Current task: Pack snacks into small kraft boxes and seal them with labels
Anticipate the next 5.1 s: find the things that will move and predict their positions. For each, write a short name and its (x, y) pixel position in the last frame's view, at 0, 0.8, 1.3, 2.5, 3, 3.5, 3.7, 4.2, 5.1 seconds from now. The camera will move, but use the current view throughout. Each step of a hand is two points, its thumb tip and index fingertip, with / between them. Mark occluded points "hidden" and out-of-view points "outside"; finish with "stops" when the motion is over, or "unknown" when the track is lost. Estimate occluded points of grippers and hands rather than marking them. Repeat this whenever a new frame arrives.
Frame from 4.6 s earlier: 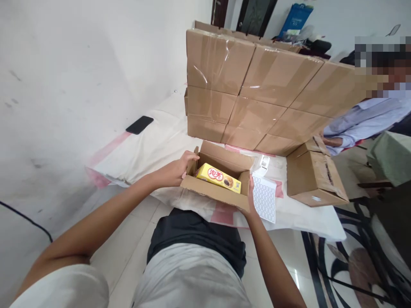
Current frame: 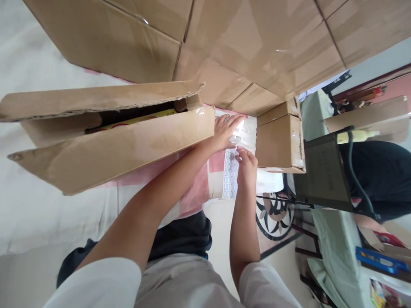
left hand: (233, 144)/(243, 119) (232, 140)/(242, 120) (226, 145)/(243, 124) (229, 142)/(243, 129) (232, 143)/(243, 134) (240, 142)/(242, 124) (247, 143)/(242, 120) (235, 146)/(243, 124) (240, 138)/(241, 121)
right hand: (241, 150)/(239, 156) (236, 148)/(240, 158) (232, 148)/(238, 158) (233, 149)/(237, 160) (236, 149)/(236, 161) (237, 149)/(235, 161) stops

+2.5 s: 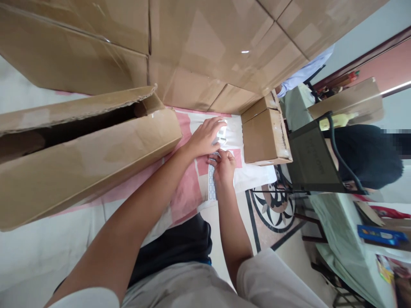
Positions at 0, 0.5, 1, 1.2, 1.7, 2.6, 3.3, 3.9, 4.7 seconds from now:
left hand: (215, 142)/(226, 128) (218, 143)/(227, 133) (226, 141)/(225, 123) (232, 141)/(224, 119) (221, 145)/(226, 123) (225, 137)/(224, 120) (221, 144)/(226, 123) (218, 145)/(225, 124) (213, 147)/(223, 124)
right hand: (219, 149)/(225, 159) (221, 148)/(224, 159) (222, 148)/(223, 160) (222, 148)/(222, 160) (220, 149)/(221, 161) (220, 150)/(221, 162) (220, 148)/(222, 161) (218, 151)/(220, 162) (217, 153)/(219, 167)

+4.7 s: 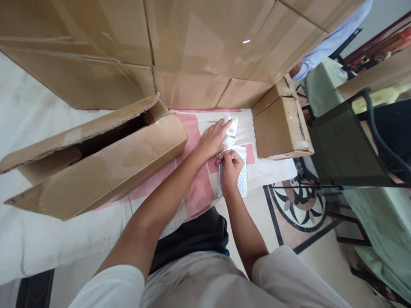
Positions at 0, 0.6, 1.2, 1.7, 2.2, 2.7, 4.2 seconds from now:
small kraft cardboard box: (106, 161) (106, 161) (106, 161) (106, 161) (130, 157) (131, 157) (127, 155)
left hand: (223, 145)/(231, 121) (225, 138)/(228, 122) (230, 144)/(230, 150) (232, 117)/(222, 135) (99, 148)/(78, 110) (112, 153)/(8, 109) unknown
right hand: (225, 151)/(228, 164) (231, 156)/(231, 170) (232, 156)/(232, 171) (216, 157)/(216, 162) (203, 152)/(202, 156) (222, 154)/(219, 158) (105, 152)/(98, 132)

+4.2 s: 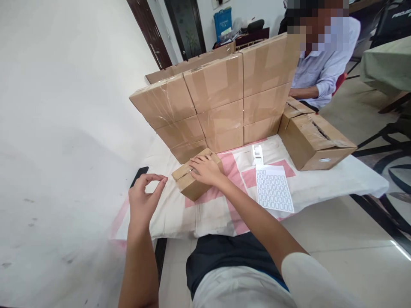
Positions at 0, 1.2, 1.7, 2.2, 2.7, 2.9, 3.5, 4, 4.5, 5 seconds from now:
strip of clear tape: (165, 178) (178, 175) (181, 175) (181, 175) (180, 175) (181, 174) (182, 172) (182, 173) (181, 177) (181, 177)
left hand: (164, 179)/(159, 182) (178, 177)/(167, 172) (183, 180)/(178, 170) (183, 180)/(174, 166) (182, 181)/(176, 167) (183, 180)/(175, 163) (181, 168)/(178, 164) (180, 168)/(182, 166) (189, 193)/(188, 183) (249, 183)/(252, 184)
right hand: (191, 172)/(189, 166) (191, 171)/(190, 166) (191, 171)/(190, 165) (191, 170)/(190, 166) (192, 170)/(190, 165) (192, 170)/(190, 165) (191, 170)/(191, 165) (191, 171)/(190, 165) (192, 173)/(190, 171) (262, 188)/(269, 170)

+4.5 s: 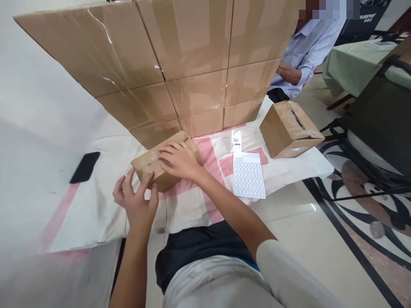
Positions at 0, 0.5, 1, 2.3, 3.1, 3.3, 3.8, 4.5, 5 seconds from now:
white sheet of labels: (249, 175) (249, 178) (222, 180) (224, 169) stops
left hand: (157, 187)/(154, 175) (227, 172)/(230, 173) (220, 166)/(222, 161) (222, 170)/(221, 170) (222, 170)/(220, 168) (222, 170)/(219, 169) (222, 169)/(221, 170) (221, 168)/(222, 166) (221, 170)/(219, 170)
right hand: (160, 163)/(157, 159) (238, 175)/(246, 156) (226, 177)/(236, 157) (230, 168)/(223, 170) stops

